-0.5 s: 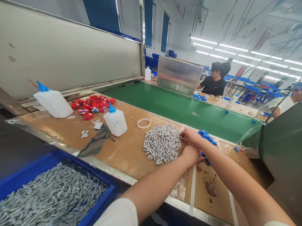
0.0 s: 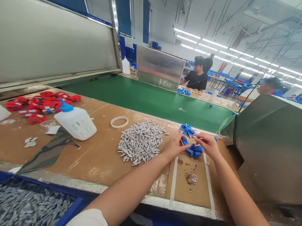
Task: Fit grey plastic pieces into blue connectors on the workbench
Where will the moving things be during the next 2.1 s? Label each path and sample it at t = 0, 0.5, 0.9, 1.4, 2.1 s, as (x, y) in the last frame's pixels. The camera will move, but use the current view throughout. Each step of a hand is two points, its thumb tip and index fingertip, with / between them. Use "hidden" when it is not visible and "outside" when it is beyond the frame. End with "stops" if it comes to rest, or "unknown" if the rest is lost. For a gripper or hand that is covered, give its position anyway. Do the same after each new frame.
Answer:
single blue connector: (184, 141) (190, 144) (191, 149) (191, 150) (192, 151)
small grey plastic piece: (194, 136) (200, 160) (199, 167) (196, 171) (198, 151)
left hand: (190, 145)/(186, 139) (192, 146)/(192, 146) (194, 152)/(194, 152) (194, 153)/(191, 154) (194, 155)/(192, 155)
right hand: (194, 139)/(192, 136) (203, 161)/(197, 159) (205, 170)/(199, 172) (202, 174)/(197, 178) (201, 152)/(198, 152)

